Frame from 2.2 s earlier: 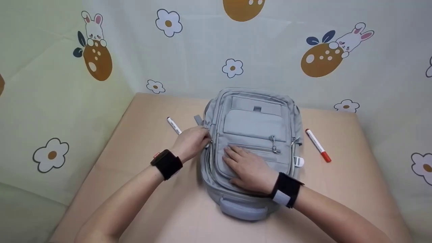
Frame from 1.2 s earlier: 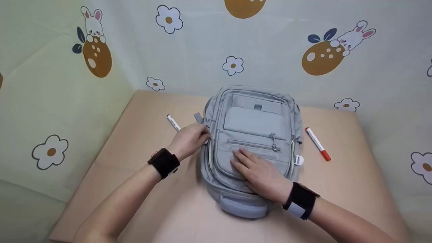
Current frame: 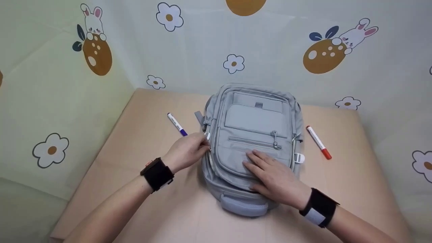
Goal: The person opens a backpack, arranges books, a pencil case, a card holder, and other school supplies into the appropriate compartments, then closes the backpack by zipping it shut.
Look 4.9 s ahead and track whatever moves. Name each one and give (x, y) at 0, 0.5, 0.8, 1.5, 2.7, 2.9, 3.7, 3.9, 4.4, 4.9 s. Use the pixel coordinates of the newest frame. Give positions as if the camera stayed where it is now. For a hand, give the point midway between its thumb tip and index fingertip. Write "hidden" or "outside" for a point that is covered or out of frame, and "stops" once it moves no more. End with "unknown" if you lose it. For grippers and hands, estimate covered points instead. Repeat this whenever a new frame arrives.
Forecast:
left hand: (206, 149) (205, 152) (205, 159) (209, 170) (217, 185) (226, 188) (213, 172) (209, 168) (210, 164) (217, 160)
right hand: (244, 177) (256, 173) (256, 172) (259, 173) (280, 187) (280, 187) (281, 185) (281, 183) (274, 183) (228, 181)

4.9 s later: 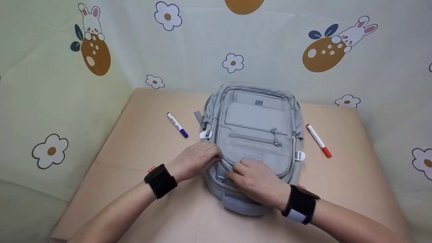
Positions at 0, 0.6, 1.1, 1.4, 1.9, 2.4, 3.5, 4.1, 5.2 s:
left hand: (217, 160) (216, 161) (214, 162) (215, 164) (239, 185) (240, 182) (250, 185) (271, 185) (269, 184)
right hand: (228, 180) (239, 186) (258, 193) (269, 195) (262, 193) (263, 193) (290, 186) (291, 185) (300, 158)

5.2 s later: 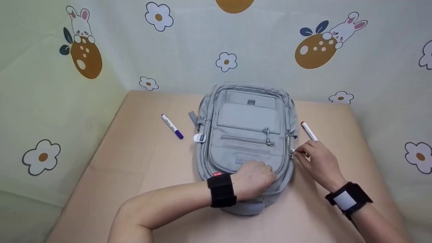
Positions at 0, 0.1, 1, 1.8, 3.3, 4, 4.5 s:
left hand: (264, 183) (264, 183) (282, 174) (285, 176) (263, 165) stops
right hand: (294, 156) (293, 156) (293, 153) (292, 130) (286, 138) (289, 143) (289, 161)

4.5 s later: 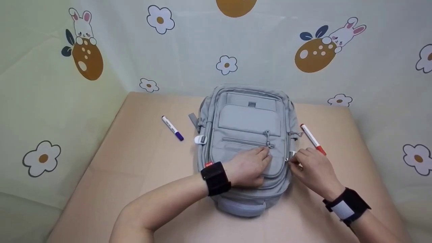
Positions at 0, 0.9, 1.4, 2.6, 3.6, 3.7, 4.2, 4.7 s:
left hand: (264, 168) (244, 166) (243, 166) (216, 167) (219, 168) (219, 169) (219, 167) (224, 173)
right hand: (289, 164) (287, 171) (274, 187) (269, 189) (232, 183) (236, 182) (266, 179) (266, 178)

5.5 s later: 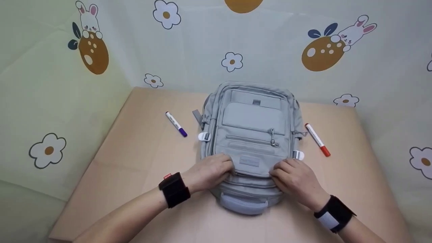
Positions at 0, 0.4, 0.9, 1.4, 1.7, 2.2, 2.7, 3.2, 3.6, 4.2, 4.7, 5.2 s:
left hand: (228, 173) (213, 163) (208, 160) (209, 160) (209, 160) (206, 144) (209, 127) (209, 129) (211, 142) (220, 134) (223, 121) (221, 119)
right hand: (270, 177) (270, 177) (262, 177) (229, 171) (231, 168) (230, 168) (231, 168) (250, 172) (276, 175) (287, 144) (287, 133) (289, 131)

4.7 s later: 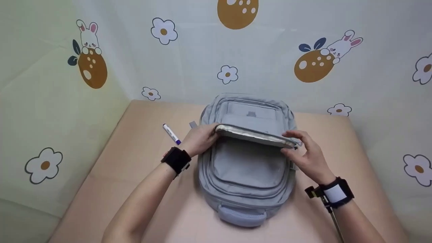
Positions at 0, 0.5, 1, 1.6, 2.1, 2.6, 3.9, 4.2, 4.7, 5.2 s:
white marker with red cap: (312, 150) (312, 150) (312, 150) (312, 150) (312, 148) (321, 128) hidden hidden (269, 143) (269, 143)
left hand: (219, 133) (218, 130) (219, 125) stops
right hand: (283, 143) (284, 141) (285, 136) (309, 144) (315, 159) (319, 139) (271, 146) (266, 146) (278, 142) (284, 132)

